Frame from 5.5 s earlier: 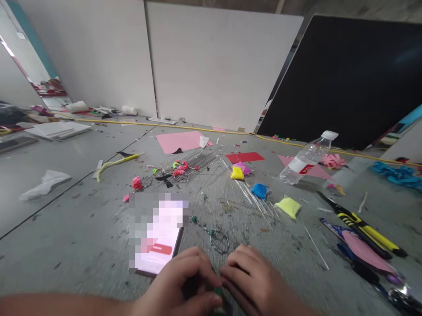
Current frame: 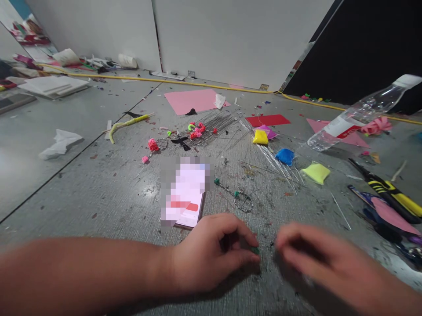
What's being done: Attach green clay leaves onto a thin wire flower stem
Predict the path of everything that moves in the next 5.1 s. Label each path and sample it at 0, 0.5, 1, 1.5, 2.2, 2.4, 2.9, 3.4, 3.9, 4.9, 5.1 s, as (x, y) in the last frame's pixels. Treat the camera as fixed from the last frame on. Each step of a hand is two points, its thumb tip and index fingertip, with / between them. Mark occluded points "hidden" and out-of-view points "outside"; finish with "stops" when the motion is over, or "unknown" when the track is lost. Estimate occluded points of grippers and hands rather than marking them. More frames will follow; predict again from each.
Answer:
wire flower stem with green clay: (235, 194) (235, 194) (235, 194) (241, 195) (242, 174) stops
green clay lump: hidden hidden hidden (237, 219) (237, 219) (237, 219) (237, 219) (229, 206) (224, 192) stops
small green clay leaf: (254, 250) hidden hidden hidden (252, 246) (252, 245) (255, 252) (251, 247) (254, 247) (246, 235) (249, 240)
left hand: (263, 263)/(254, 251) (269, 269)/(256, 258) (265, 257)/(252, 257) (264, 263)/(250, 255) (261, 254)/(249, 249) (260, 253)/(249, 249) (260, 259)/(260, 254) (248, 248)/(257, 243) (254, 251)/(259, 247) (250, 238)/(248, 239) (246, 241)/(253, 242)
right hand: (270, 232)/(270, 243) (239, 197)/(242, 197) (238, 201)/(241, 190) (245, 204)/(238, 190) (250, 181)/(247, 178) (252, 180)/(248, 177) (255, 197)/(259, 206) (247, 201)/(249, 211) (245, 195)/(248, 203) (241, 205)/(246, 204) (244, 211)/(245, 212)

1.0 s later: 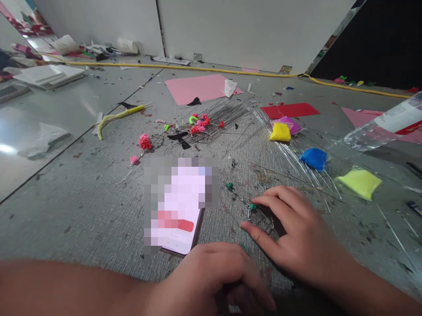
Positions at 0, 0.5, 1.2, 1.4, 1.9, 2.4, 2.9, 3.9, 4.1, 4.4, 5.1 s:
wire flower stem with green clay: (251, 206) (252, 213) (253, 184) stops
green clay lump: hidden (245, 249) (245, 249) (245, 249) (245, 249) (234, 226) (228, 205) stops
small green clay leaf: hidden hidden (267, 305) (267, 306) (271, 315) (265, 304) (269, 309) (258, 282) (261, 287) (253, 284) (258, 278)
left hand: outside outside outside/(262, 312) outside/(262, 312) outside (260, 302)/(275, 300) (269, 313)/(279, 314) (263, 289)/(260, 291) (257, 289)/(268, 292) (252, 282)/(259, 289) (255, 290)/(264, 271)
right hand: (247, 219)/(251, 205) (257, 225)/(247, 206) (265, 193)/(260, 188) (267, 192)/(261, 188) (270, 215)/(275, 227) (259, 222)/(261, 234) (257, 212)/(260, 223) (250, 225)/(258, 224) (255, 236)/(255, 237) (259, 235)/(257, 242) (260, 225)/(258, 230)

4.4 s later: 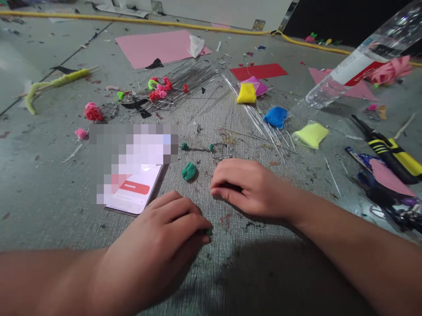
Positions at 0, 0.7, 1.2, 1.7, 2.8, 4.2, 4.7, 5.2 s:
wire flower stem with green clay: (211, 148) (211, 148) (211, 148) (206, 152) (205, 151) (208, 162) (208, 173) (203, 193)
small green clay leaf: (208, 232) (212, 226) (216, 239) (212, 235) outside (201, 214) (193, 197) (202, 209)
left hand: (206, 230)/(213, 235) (207, 235)/(218, 219) (211, 240)/(225, 242) (209, 238)/(216, 234) outside (204, 220)/(206, 202) (200, 204)/(201, 199) (203, 213)/(215, 210)
right hand: (213, 191)/(213, 198) (213, 182)/(214, 187) (222, 163)/(219, 170) (214, 161)/(208, 164) (185, 232)/(183, 247) (211, 174)/(210, 179) (212, 176)/(216, 180) (209, 181)/(213, 182)

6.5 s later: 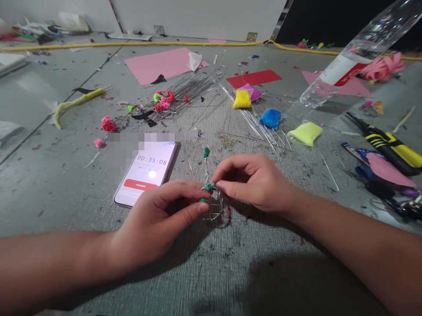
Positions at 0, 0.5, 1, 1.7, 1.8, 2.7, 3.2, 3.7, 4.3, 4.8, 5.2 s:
wire flower stem with green clay: (208, 188) (210, 189) (209, 189) (211, 192) (209, 190) (203, 190) (204, 192) stops
small green clay leaf: (204, 201) (205, 201) (205, 202) (207, 204) (207, 203) (202, 207) (203, 208) (205, 214) (205, 210) (214, 188) (212, 186)
left hand: (208, 205)/(214, 203) (209, 206)/(214, 205) (210, 207)/(214, 207) (213, 211)/(215, 204) (213, 209)/(216, 205) (209, 210)/(203, 208) (212, 214)/(213, 207) (203, 217)/(224, 206) (209, 211)/(205, 212) (205, 204)/(188, 200) (206, 201)/(180, 189)
right hand: (214, 188)/(214, 186) (213, 186)/(216, 184) (210, 198)/(213, 193) (209, 198)/(217, 196) (207, 195)/(216, 195) (203, 222)/(206, 220) (213, 214)/(211, 220) (209, 217)/(210, 221) (206, 218)/(203, 218) (215, 195)/(207, 192) (215, 190)/(208, 188)

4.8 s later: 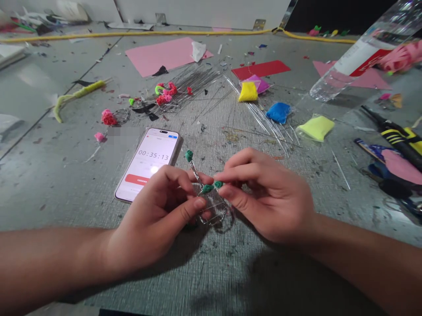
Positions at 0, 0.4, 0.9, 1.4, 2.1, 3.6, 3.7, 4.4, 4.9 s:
small green clay leaf: (218, 184) (217, 183) (213, 193) (213, 195) (213, 194) (213, 187) (212, 187) (210, 190) (212, 197)
left hand: (208, 201)/(191, 197) (209, 198)/(182, 186) (211, 203)/(190, 193) (213, 203)/(198, 198) (211, 202)/(210, 194) (211, 198)/(213, 189) (212, 197)/(212, 187) (211, 197)/(211, 187) (213, 202)/(218, 196)
right hand: (220, 193)/(211, 189) (219, 187)/(212, 185) (217, 194)/(205, 195) (216, 196)/(205, 198) (219, 194)/(207, 198) (224, 195)/(213, 198) (225, 194)/(214, 198) (217, 199)/(215, 202) (213, 190)/(215, 191)

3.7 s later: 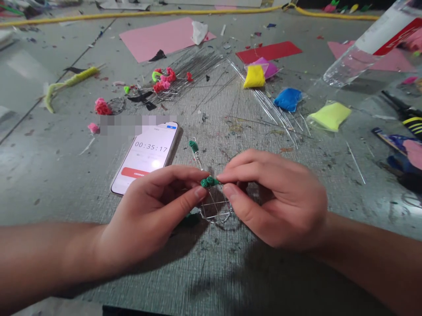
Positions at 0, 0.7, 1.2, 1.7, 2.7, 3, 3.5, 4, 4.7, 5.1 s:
wire flower stem with green clay: (206, 182) (207, 184) (208, 191) (208, 190) (215, 203) (215, 203) (213, 193) (207, 179) (204, 155) (212, 141)
small green clay leaf: (212, 181) (212, 183) (212, 192) (214, 191) (222, 211) (221, 210) (218, 201) (210, 184) (207, 155) (215, 139)
left hand: (213, 192)/(212, 180) (212, 191)/(212, 181) (214, 197)/(220, 190) (212, 196)/(208, 185) (216, 210)/(207, 196) (212, 210)/(209, 201) (207, 201)/(214, 190) (201, 190)/(208, 181) (197, 191)/(197, 167) (185, 188)/(189, 171)
right hand: (228, 188)/(215, 192) (218, 193)/(216, 197) (214, 184)/(216, 185) (212, 190)/(213, 190) (220, 204)/(226, 213) (218, 203)/(226, 215) (217, 197)/(225, 204) (209, 183)/(225, 185) (218, 162)/(221, 172) (223, 148)/(228, 159)

